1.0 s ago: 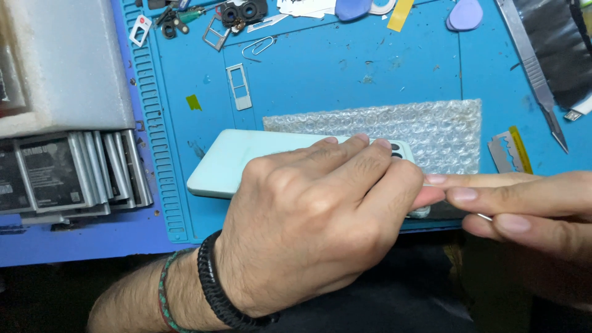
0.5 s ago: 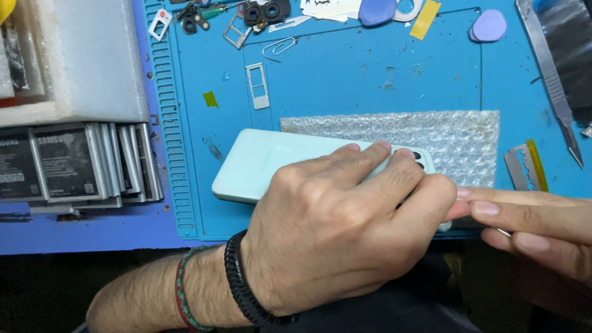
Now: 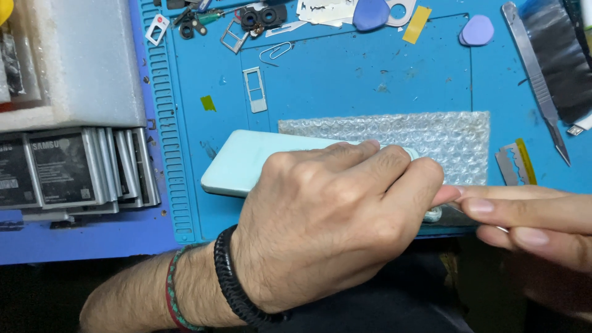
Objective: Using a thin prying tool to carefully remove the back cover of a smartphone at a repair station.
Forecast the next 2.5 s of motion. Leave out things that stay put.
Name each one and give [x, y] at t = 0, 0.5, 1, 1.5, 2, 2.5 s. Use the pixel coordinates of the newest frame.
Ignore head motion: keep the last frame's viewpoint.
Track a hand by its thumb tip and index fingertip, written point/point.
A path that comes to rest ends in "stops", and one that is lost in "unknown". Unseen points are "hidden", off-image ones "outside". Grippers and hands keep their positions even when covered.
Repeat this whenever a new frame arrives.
thin metal prying tool: [502, 229] [504, 217] [510, 212] [489, 218] [489, 217] [504, 214]
left hand: [461, 180]/[391, 203] [444, 168]/[395, 203] [449, 178]/[390, 210] [410, 169]/[404, 196] [434, 158]/[397, 198] [469, 182]/[398, 204]
right hand: [520, 241]/[469, 210] [522, 224]/[472, 200] [513, 229]/[487, 201] [501, 257]/[498, 227] [480, 252]/[501, 225] [518, 224]/[468, 199]

